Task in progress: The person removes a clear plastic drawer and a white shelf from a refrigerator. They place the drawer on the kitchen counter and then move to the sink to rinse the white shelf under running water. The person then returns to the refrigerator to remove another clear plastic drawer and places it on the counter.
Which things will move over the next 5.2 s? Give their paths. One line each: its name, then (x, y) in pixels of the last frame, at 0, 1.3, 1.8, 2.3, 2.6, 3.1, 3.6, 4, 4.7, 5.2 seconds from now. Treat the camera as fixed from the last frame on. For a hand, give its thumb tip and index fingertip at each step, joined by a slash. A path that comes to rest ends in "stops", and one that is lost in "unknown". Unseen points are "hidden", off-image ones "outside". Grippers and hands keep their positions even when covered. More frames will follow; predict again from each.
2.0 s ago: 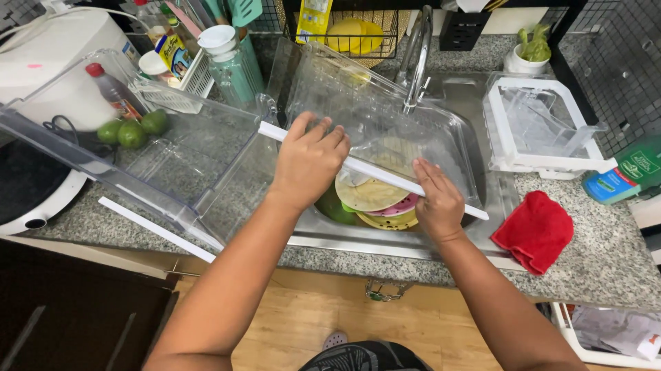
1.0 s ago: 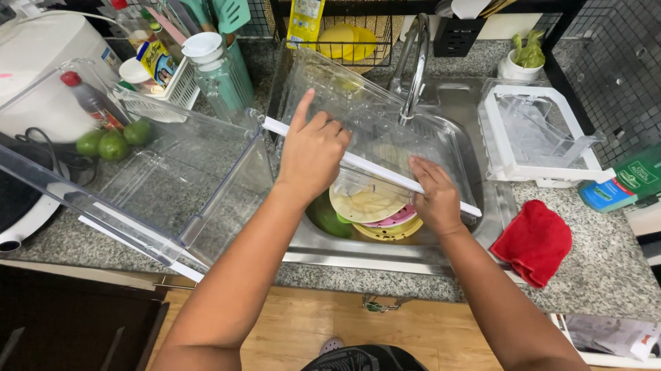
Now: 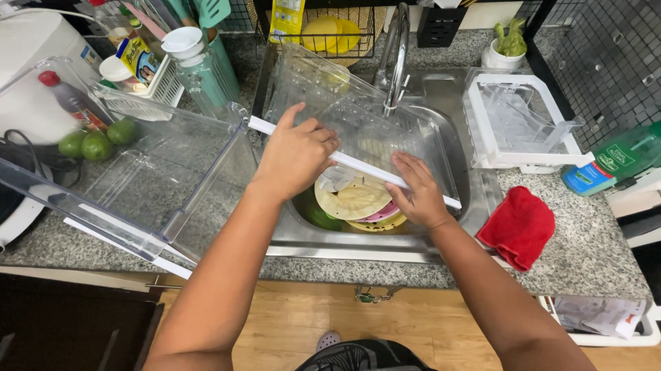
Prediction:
clear fridge shelf with white trim: (359, 126) (308, 86) stops
left hand: (330, 164)/(334, 144) (348, 153)/(335, 116) (351, 163)/(343, 126) (336, 179)/(329, 140) (320, 165)/(313, 125) (333, 146)/(324, 103) (334, 148)/(325, 103) (314, 147)/(312, 103) (370, 209)/(389, 159) (517, 332)/(559, 274)
right hand: (388, 184)/(394, 157) (368, 168)/(368, 144) (367, 184)/(371, 148) (359, 202)/(362, 159) (350, 183)/(352, 140) (364, 161)/(365, 119) (368, 162)/(373, 122) (350, 159)/(361, 119) (394, 229)/(424, 190) (539, 364)/(598, 336)

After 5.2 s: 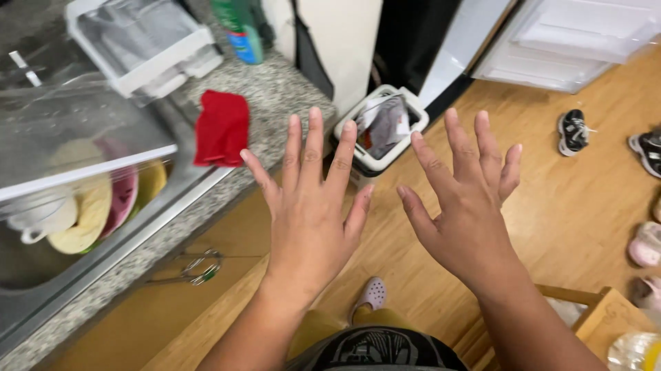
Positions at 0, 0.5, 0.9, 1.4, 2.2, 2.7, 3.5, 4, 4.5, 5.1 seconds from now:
left hand: (370, 190)/(351, 125) (464, 145)/(456, 81) (456, 90)/(454, 29) (479, 60)/(476, 3) (618, 16)/outside outside outside outside outside outside
right hand: (401, 193)/(411, 140) (495, 159)/(516, 117) (484, 118)/(508, 76) (499, 91)/(525, 49) (634, 28)/outside (632, 5)/outside outside outside outside outside

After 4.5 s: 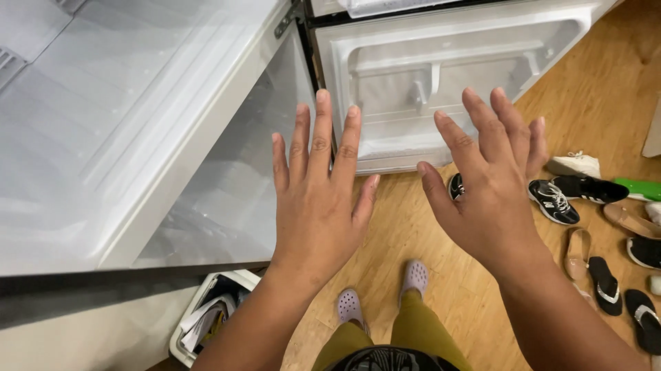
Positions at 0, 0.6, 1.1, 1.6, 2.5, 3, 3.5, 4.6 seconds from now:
long clear plastic door bin: (403, 5) (403, 5) (403, 5) outside outside outside outside outside
left hand: (374, 179)/(354, 110) (465, 92)/(462, 14) (467, 54)/outside (462, 39)/(455, 15) (447, 51)/(463, 14) (449, 50)/(466, 10) (454, 49)/(471, 11) (469, 37)/outside
right hand: (424, 168)/(436, 118) (526, 91)/(548, 34) (554, 52)/outside (563, 46)/outside (572, 46)/(614, 20) (570, 44)/(613, 9) (575, 44)/(620, 10) (611, 30)/outside

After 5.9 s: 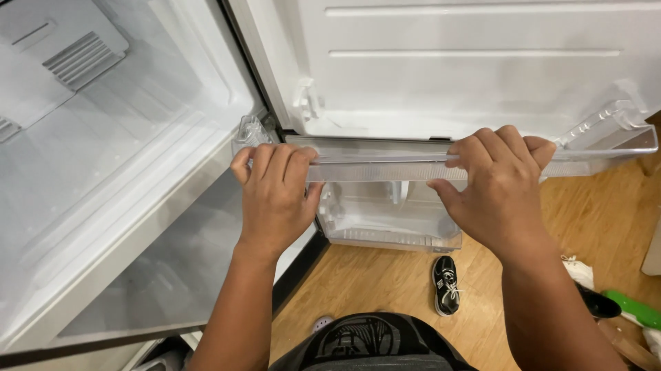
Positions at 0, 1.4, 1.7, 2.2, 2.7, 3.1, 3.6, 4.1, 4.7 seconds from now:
long clear plastic door bin: (439, 161) (253, 253) (196, 303) outside outside outside outside outside outside
left hand: (319, 181)/(315, 160) (177, 300)/(160, 281) (141, 355)/(101, 350) outside outside outside outside outside unknown
right hand: (435, 182)/(452, 164) (274, 259)/(282, 245) (224, 302)/(229, 282) (189, 354)/(187, 329) outside outside outside outside outside

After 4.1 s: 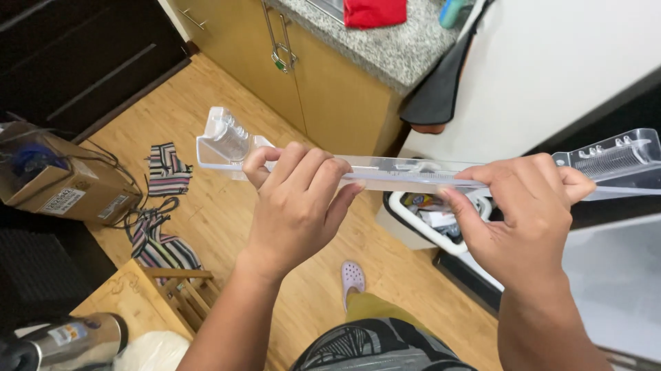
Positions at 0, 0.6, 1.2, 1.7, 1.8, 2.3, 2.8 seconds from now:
long clear plastic door bin: (426, 173) (338, 49) outside outside outside outside outside
left hand: (359, 182)/(343, 175) (281, 62)/(268, 47) outside outside outside outside outside
right hand: (442, 190)/(465, 183) (360, 78)/(375, 65) (321, 2)/outside outside outside outside outside

